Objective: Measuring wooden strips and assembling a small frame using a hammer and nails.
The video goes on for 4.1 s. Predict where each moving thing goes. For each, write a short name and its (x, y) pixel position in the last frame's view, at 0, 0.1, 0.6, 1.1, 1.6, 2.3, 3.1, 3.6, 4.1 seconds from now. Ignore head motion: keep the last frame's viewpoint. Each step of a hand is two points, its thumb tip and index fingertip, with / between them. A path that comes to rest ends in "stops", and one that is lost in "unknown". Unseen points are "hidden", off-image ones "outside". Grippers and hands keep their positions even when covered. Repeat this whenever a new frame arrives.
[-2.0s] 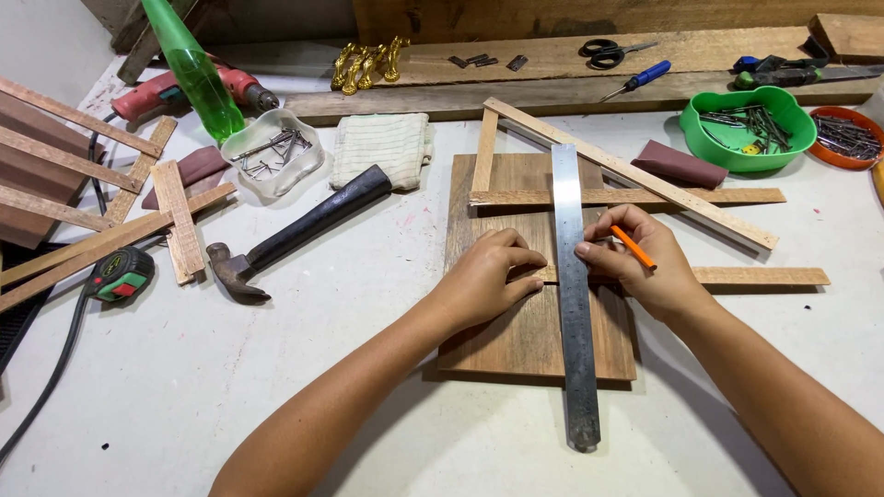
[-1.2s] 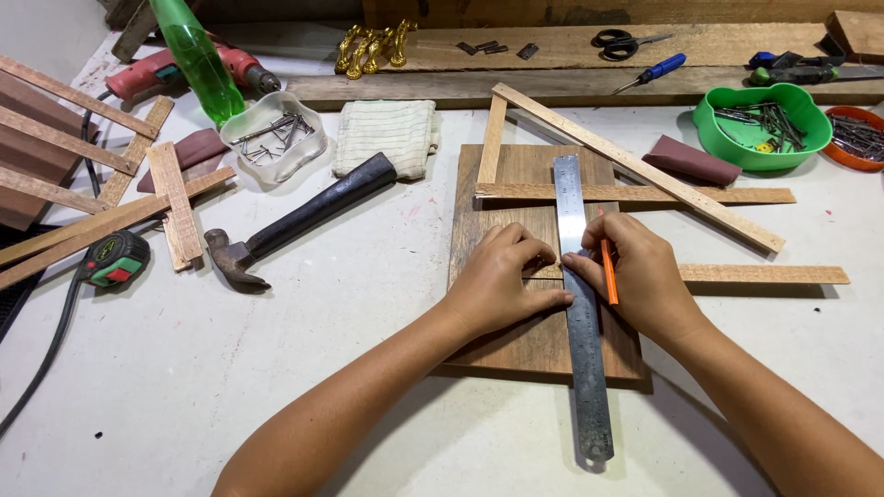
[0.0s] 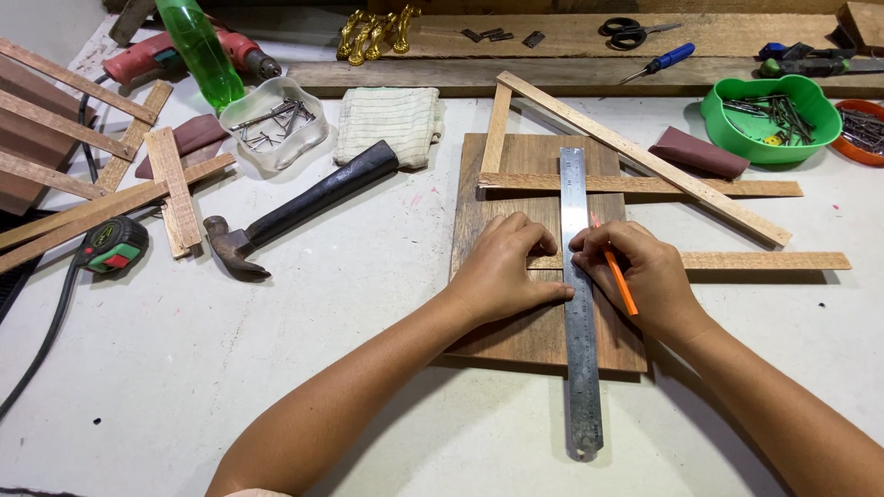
orange pencil: (616, 272) (615, 273) (620, 272) (645, 226) (598, 221) (604, 217) (623, 203) (423, 169) (312, 114)
left hand: (571, 300)/(550, 256) (573, 305)/(547, 257) (574, 306)/(549, 258) (580, 303)/(574, 233) (576, 307)/(568, 232) (575, 307)/(570, 229) (575, 304)/(569, 204) (395, 173)/(404, 160) (291, 117)/(303, 109)
right hand: (582, 263)/(586, 254) (580, 265)/(584, 255) (581, 267)/(585, 260) (600, 239)/(581, 230) (574, 249)/(571, 244) (577, 248)/(573, 243) (595, 231)/(585, 221) (435, 186)/(430, 173) (314, 113)/(315, 105)

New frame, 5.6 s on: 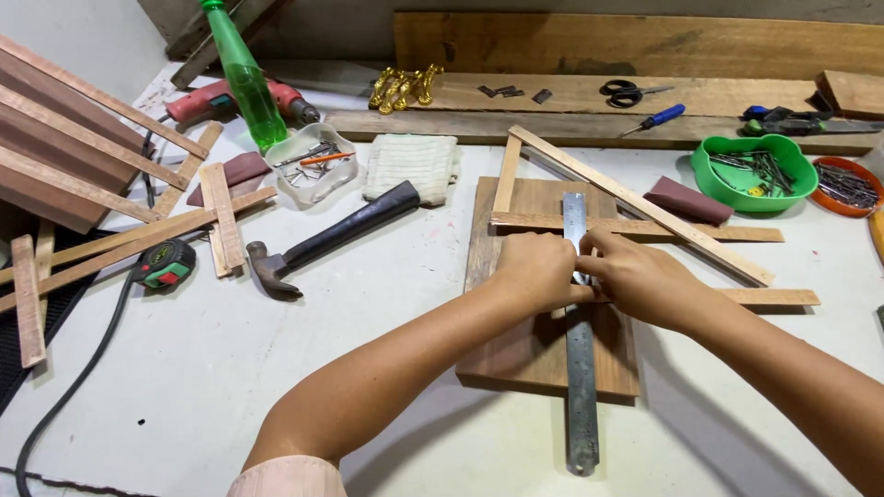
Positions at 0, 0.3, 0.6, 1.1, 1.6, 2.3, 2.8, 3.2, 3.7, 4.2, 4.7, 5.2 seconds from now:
steel ruler: (579, 320) (578, 319) (533, 284) (358, 176) (354, 172) (359, 181) stops
long wooden strip: (732, 295) (732, 295) (732, 295) (732, 295) (732, 295) (604, 276) (628, 227) (628, 199) (645, 186) (652, 202) (632, 228) (611, 211)
U-shaped wooden strip frame: (628, 197) (628, 197) (628, 197) (628, 197) (628, 197) (628, 197) (628, 197) (640, 200) (646, 200) (654, 208) (634, 219) (639, 223)
left hand: (597, 301)/(559, 275) (594, 297)/(564, 275) (557, 274)/(545, 260) (377, 201)/(361, 181) (369, 197)/(356, 180) (521, 264)/(523, 254) (525, 218)/(527, 211) (499, 188)/(503, 176) (513, 199)/(505, 191) (508, 230)/(501, 224) (486, 283)/(479, 276) (487, 242)/(486, 239)
right hand: (597, 291)/(573, 268) (597, 299)/(569, 260) (583, 264)/(562, 236) (391, 172)/(380, 158) (396, 169)/(375, 154) (542, 285)/(538, 257) (565, 255)/(561, 236) (568, 239)/(563, 218) (570, 221)/(570, 201) (571, 227)/(565, 202) (550, 261)/(545, 238) (546, 260)/(538, 238)

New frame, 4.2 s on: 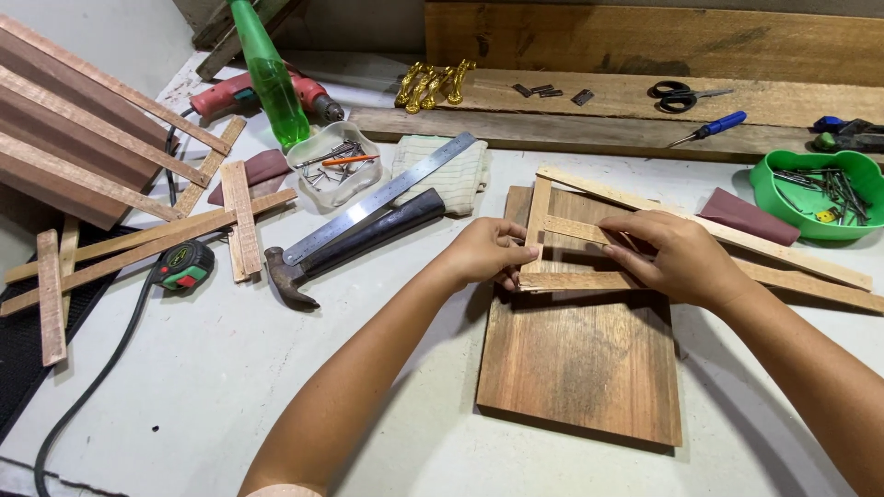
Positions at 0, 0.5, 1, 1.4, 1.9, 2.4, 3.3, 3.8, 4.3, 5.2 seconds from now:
long wooden strip: (732, 268) (717, 286) (702, 280) (696, 280) (680, 283) (680, 287) (670, 281) (670, 287) (675, 296) (670, 294)
U-shaped wooden strip frame: (693, 222) (671, 236) (675, 239) (672, 238) (661, 235) (658, 236) (663, 233) (665, 236) (663, 235) (657, 236)
left hand: (537, 251)/(529, 241) (512, 312)/(503, 300) (513, 263)/(512, 257) (515, 264)/(509, 261) (493, 265)/(490, 261) stops
right hand: (608, 253)/(603, 225) (584, 291)/(578, 264) (578, 288)/(571, 263) (574, 288)/(564, 264) (555, 288)/(546, 264) (554, 289)/(545, 269) (574, 347)/(609, 331) (569, 297)/(582, 288) (579, 293)/(574, 276) (560, 370)/(570, 345)

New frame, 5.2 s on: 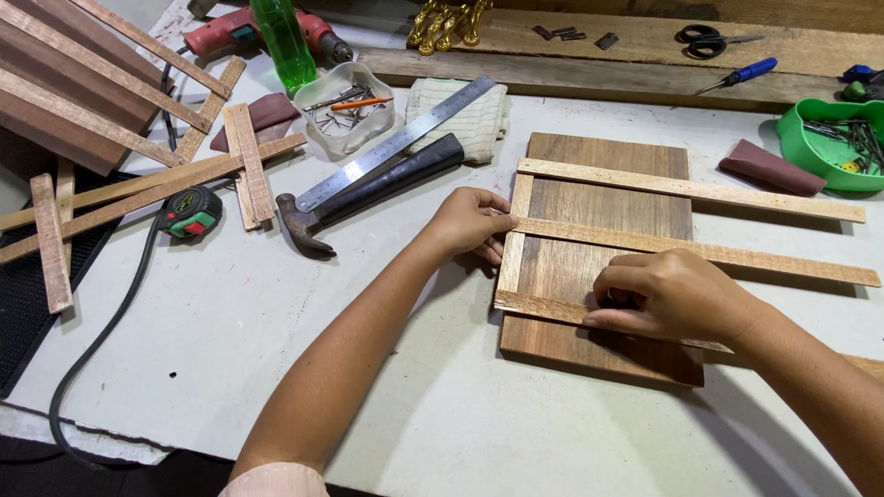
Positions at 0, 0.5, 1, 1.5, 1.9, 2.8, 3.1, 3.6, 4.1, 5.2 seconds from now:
long wooden strip: (693, 251) (693, 256) (684, 249) (687, 245) (683, 236) (681, 237) (677, 236) (697, 234) (665, 250) (665, 250)
black-handled claw hammer: (367, 188) (367, 188) (367, 188) (367, 188) (367, 188) (367, 188) (367, 188) (367, 188) (373, 185) (438, 179)
left hand: (514, 219)/(510, 215) (516, 220)/(510, 217) (512, 217)/(502, 210) (509, 222)/(506, 224) (510, 223)/(510, 226) (509, 219)/(511, 224) (509, 221)/(508, 225) (504, 216)/(506, 223) (379, 208)/(372, 184) (430, 196)/(426, 171)
right hand: (587, 325)/(597, 301) (547, 242)/(537, 225) (549, 241)/(536, 221) (551, 245)/(524, 227) (555, 243)/(525, 229) (547, 236)/(525, 216) (550, 239)/(529, 216) (544, 233)/(530, 214) (419, 195)/(401, 173) (464, 190)/(451, 165)

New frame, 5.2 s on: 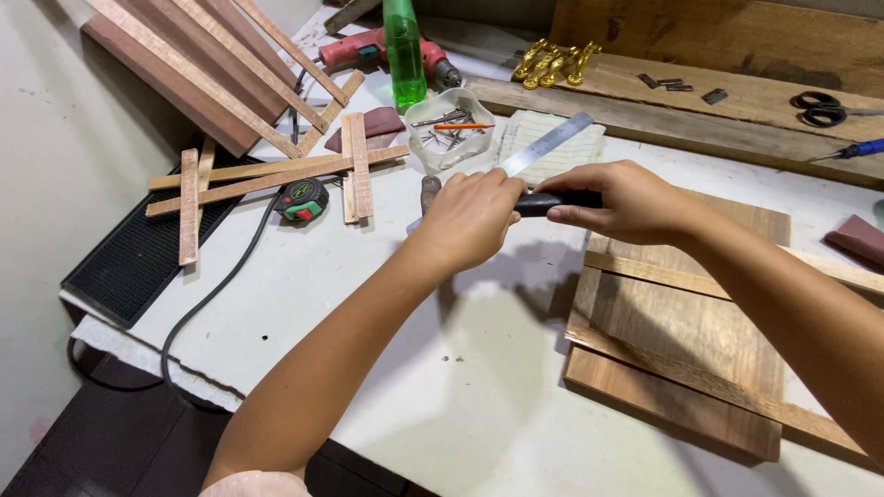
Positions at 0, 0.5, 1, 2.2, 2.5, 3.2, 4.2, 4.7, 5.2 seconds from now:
long wooden strip: (711, 287) (711, 287) (711, 287) (711, 287) (711, 287) (711, 287) (711, 287) (711, 287) (787, 288)
black-handled claw hammer: (528, 204) (741, 223) (758, 239) (779, 224) stops
small metal nail: hidden hidden hidden hidden hidden outside (871, 248) (666, 244) (622, 238)
left hand: (517, 218)/(517, 195) (713, 220)/(725, 210) (712, 242)/(721, 227) outside outside outside (866, 262)/(855, 246) (638, 229)/(626, 218) (599, 240)/(595, 214)
right hand: (552, 219)/(541, 193) (763, 248)/(760, 212) (779, 260)/(779, 231) outside outside outside outside/(867, 254) (671, 257)/(665, 240) (635, 248)/(627, 233)

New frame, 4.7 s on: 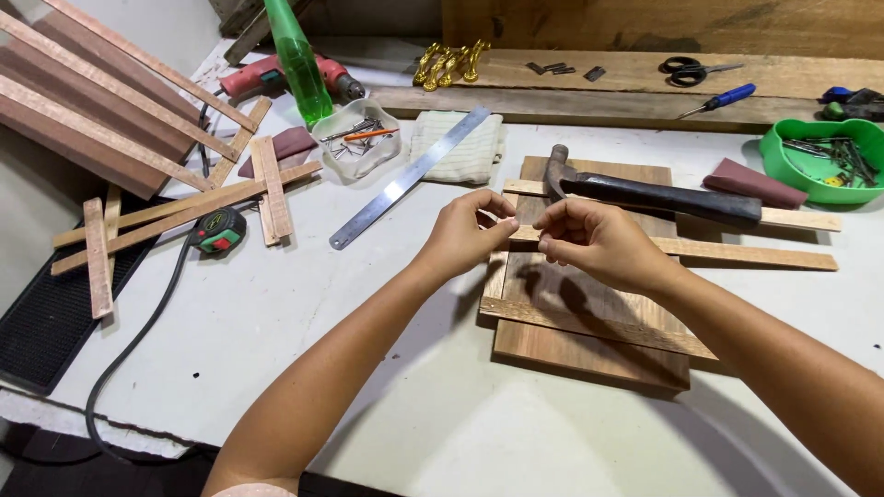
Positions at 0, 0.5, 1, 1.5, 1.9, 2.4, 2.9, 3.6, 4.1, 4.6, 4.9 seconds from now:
long wooden strip: (671, 246) (663, 252) (654, 251) (653, 250) (652, 248) (651, 247) (650, 248) (644, 247) (635, 244) stops
small metal nail: (539, 235) (507, 235) (499, 234) (497, 235) hidden hidden hidden (498, 238) (494, 237) stops
left hand: (516, 225)/(508, 217) (497, 240)/(494, 216) (494, 238)/(495, 225) (492, 232)/(495, 239) (496, 248)/(493, 239) (495, 247)/(492, 238) (495, 240)/(493, 240) (499, 242)/(494, 242) (496, 240)/(487, 226) (495, 243)/(498, 236) (492, 244)/(497, 236)
right hand: (544, 245)/(539, 231) (520, 242)/(510, 230) (511, 240)/(504, 227) (504, 239)/(501, 228) (511, 227)/(506, 216) (509, 244)/(506, 230) (508, 247)/(506, 231) (508, 236)/(500, 215) (499, 238)/(498, 227) stops

